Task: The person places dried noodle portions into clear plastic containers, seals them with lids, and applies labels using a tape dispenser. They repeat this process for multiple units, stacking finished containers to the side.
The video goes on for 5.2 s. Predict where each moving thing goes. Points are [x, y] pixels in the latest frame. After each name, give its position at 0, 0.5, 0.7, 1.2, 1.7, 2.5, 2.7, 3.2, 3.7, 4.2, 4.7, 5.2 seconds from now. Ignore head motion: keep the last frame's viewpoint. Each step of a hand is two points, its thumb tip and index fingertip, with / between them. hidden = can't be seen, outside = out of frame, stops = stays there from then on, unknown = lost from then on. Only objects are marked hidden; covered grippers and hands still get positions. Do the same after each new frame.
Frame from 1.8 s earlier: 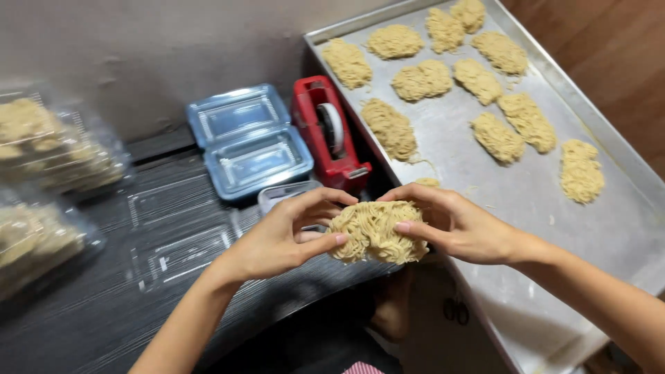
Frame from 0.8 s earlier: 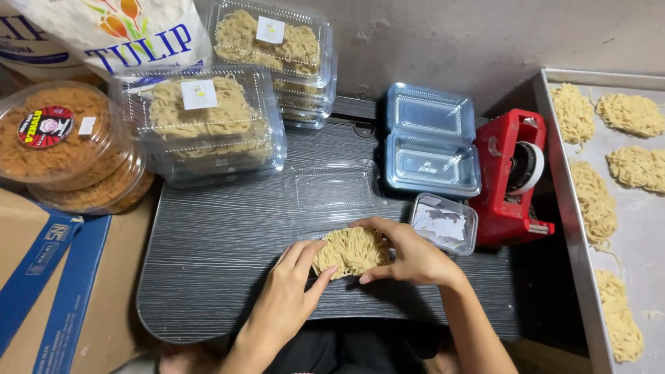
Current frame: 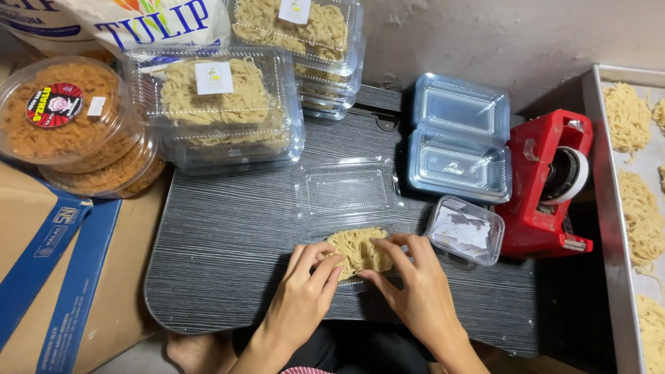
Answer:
dried noodle portion: [356, 251] [357, 250] [358, 250] [359, 250] [351, 249] [337, 255] [336, 254] [351, 253] [356, 257] [355, 254] [353, 251] [359, 254]
left hand: [339, 269]/[344, 259] [345, 265]/[352, 248] [345, 260]/[348, 250] [328, 251]/[339, 254] [328, 257]/[329, 252] [311, 259]/[320, 251] [310, 259]/[322, 246] [326, 262]/[330, 247] [323, 271]/[352, 245] [323, 271]/[349, 254] [327, 274]/[350, 255] [352, 265]/[351, 250]
right hand: [364, 271]/[374, 241] [357, 264]/[364, 260] [357, 265]/[364, 261] [356, 262]/[364, 251] [352, 265]/[357, 252] [351, 253]/[331, 237] [345, 245]/[338, 244] [375, 260]/[370, 240] [364, 279]/[361, 239] [375, 277]/[381, 256] [366, 269]/[366, 262] [357, 281]/[365, 261]

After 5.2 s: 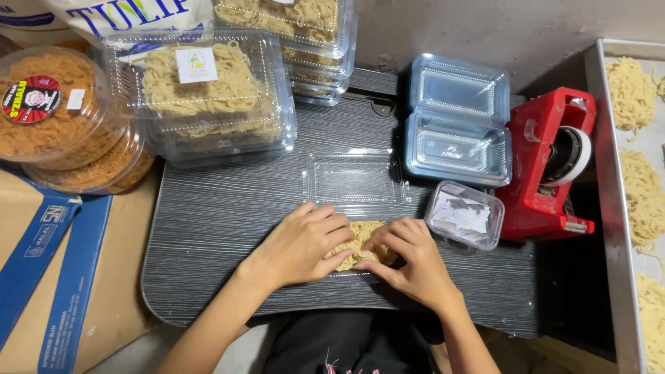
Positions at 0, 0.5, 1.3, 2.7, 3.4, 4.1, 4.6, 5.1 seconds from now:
dried noodle portion: [359, 243] [360, 240] [363, 237] [365, 242] [356, 247] [356, 247] [358, 246] [368, 207]
small clear plastic clamshell container: [355, 211] [355, 211] [355, 211] [355, 211] [355, 211] [344, 224] [356, 248] [361, 210]
left hand: [351, 254]/[350, 239] [351, 243]/[349, 238] [351, 247]/[351, 240] [349, 258]/[356, 255] [324, 195]/[325, 178] [305, 201]/[284, 162] [358, 267]/[358, 248] [363, 241]/[399, 207]
right hand: [356, 270]/[365, 250] [361, 250]/[366, 240] [361, 247]/[365, 249] [391, 269]/[390, 258] [429, 270]/[433, 263] [387, 272]/[394, 267] [391, 269]/[392, 260] [405, 238]/[405, 218]

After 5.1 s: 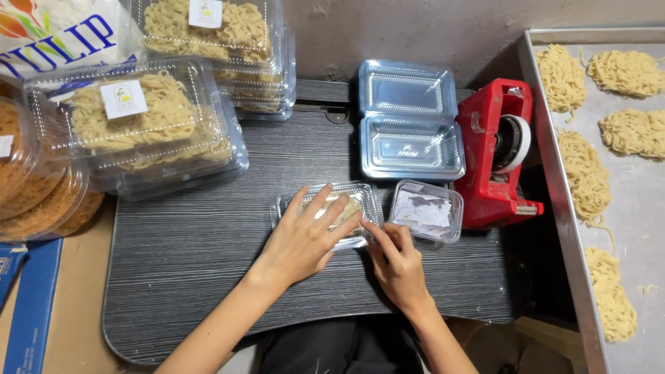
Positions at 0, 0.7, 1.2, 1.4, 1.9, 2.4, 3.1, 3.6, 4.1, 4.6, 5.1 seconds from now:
dried noodle portion: [330, 215] [321, 205] stops
small clear plastic clamshell container: [326, 218] [321, 208] stops
strip of clear tape: hidden hidden [514, 198] [522, 187] [525, 200] [524, 212] [515, 216] [515, 217] [518, 218] [509, 232] [445, 245]
left hand: [330, 250]/[359, 211] [370, 258]/[364, 207] [369, 259]/[363, 207] [370, 261]/[364, 207] [369, 258]/[364, 206] [369, 255]/[366, 207] [369, 254]/[365, 207] [369, 254]/[366, 206] [368, 255]/[366, 207] [364, 250]/[365, 208] [364, 245]/[349, 215]
right hand: [370, 241]/[366, 222] [523, 217]/[530, 205] [522, 198]/[526, 207] [534, 187]/[536, 192] [533, 199]/[543, 197] [534, 213]/[537, 228] [524, 219]/[530, 235] [521, 218]/[533, 241] [524, 217]/[535, 242] [520, 230]/[534, 227] [455, 250]/[459, 233]

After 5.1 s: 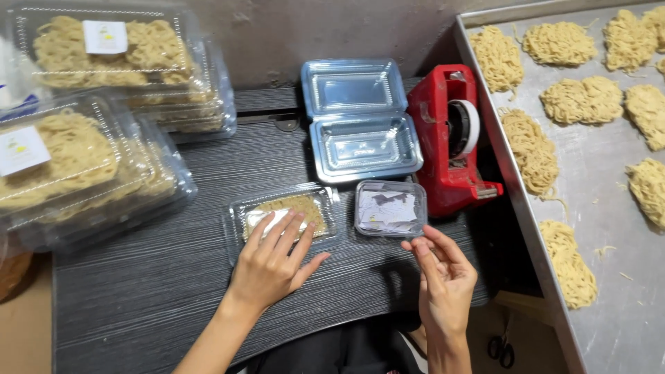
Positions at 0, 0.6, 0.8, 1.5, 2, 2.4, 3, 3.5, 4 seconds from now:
dried noodle portion: [284, 218] [275, 233] [276, 231] [276, 232] [275, 234] [276, 235] [288, 232] [254, 241] [254, 240]
small clear plastic clamshell container: [282, 220] [271, 237] [272, 235] [271, 235] [272, 237] [274, 236] [281, 234] [245, 241] [245, 241]
strip of clear tape: [410, 242] [312, 247] [308, 249] [300, 248] [303, 243] [305, 239] [337, 258] [314, 261] [309, 261]
left hand: [330, 255]/[311, 227] [310, 260]/[308, 240] [310, 256]/[306, 245] [302, 252]/[300, 248] [299, 249]/[297, 247] [291, 247]/[298, 241] [273, 255]/[306, 231] [285, 246]/[276, 218] [294, 255]/[288, 219]
right hand: [420, 246]/[423, 228] [332, 253]/[344, 206] [329, 256]/[340, 209] [324, 269]/[339, 216] [323, 256]/[330, 228] [309, 240]/[309, 237] [343, 260]/[344, 261] [316, 263]/[315, 269] [311, 263]/[316, 276]

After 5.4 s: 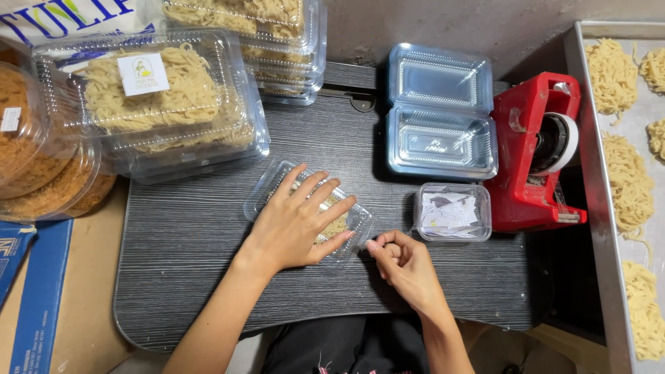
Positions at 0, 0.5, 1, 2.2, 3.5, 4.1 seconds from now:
dried noodle portion: [312, 212] [312, 213] [314, 210] [344, 253] [336, 196] [336, 196]
small clear plastic clamshell container: [309, 211] [309, 212] [308, 209] [342, 253] [334, 196] [334, 196]
strip of clear tape: hidden hidden hidden hidden [554, 202] [568, 196]
left hand: [354, 234]/[353, 199] [354, 234]/[351, 199] [362, 237]/[353, 188] [369, 299]/[371, 240] [379, 256]/[387, 201] [379, 254]/[388, 201]
right hand: [369, 243]/[375, 254] [369, 243]/[358, 255] [372, 236]/[362, 244] [384, 253]/[393, 219] [564, 207]/[564, 213] [580, 197]/[577, 200]

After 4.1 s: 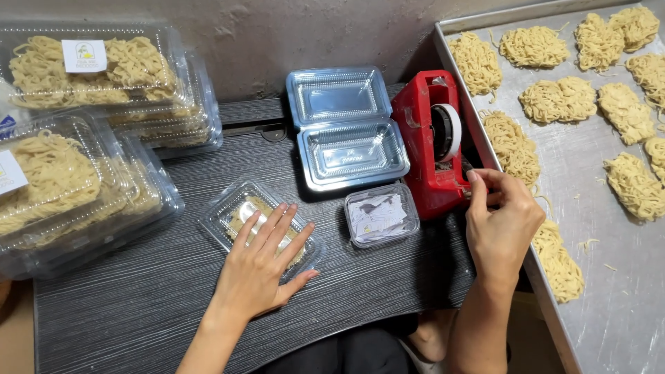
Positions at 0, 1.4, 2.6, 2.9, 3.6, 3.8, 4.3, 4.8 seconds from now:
strip of clear tape: [465, 175] [471, 203] [469, 201] [464, 218] [309, 282] [306, 278] stops
left hand: [320, 274]/[313, 221] [318, 269]/[313, 223] [316, 266]/[314, 222] [316, 276]/[312, 223] [287, 256]/[296, 228] [285, 256]/[296, 227] [295, 271]/[296, 226] [303, 276]/[296, 225]
right hand: [474, 174]/[474, 176] [475, 204]/[478, 208] [470, 204]/[463, 209] [468, 222]/[463, 221] [324, 291]/[308, 285] [320, 285]/[304, 279] [320, 283]/[304, 280] [316, 276]/[300, 278]

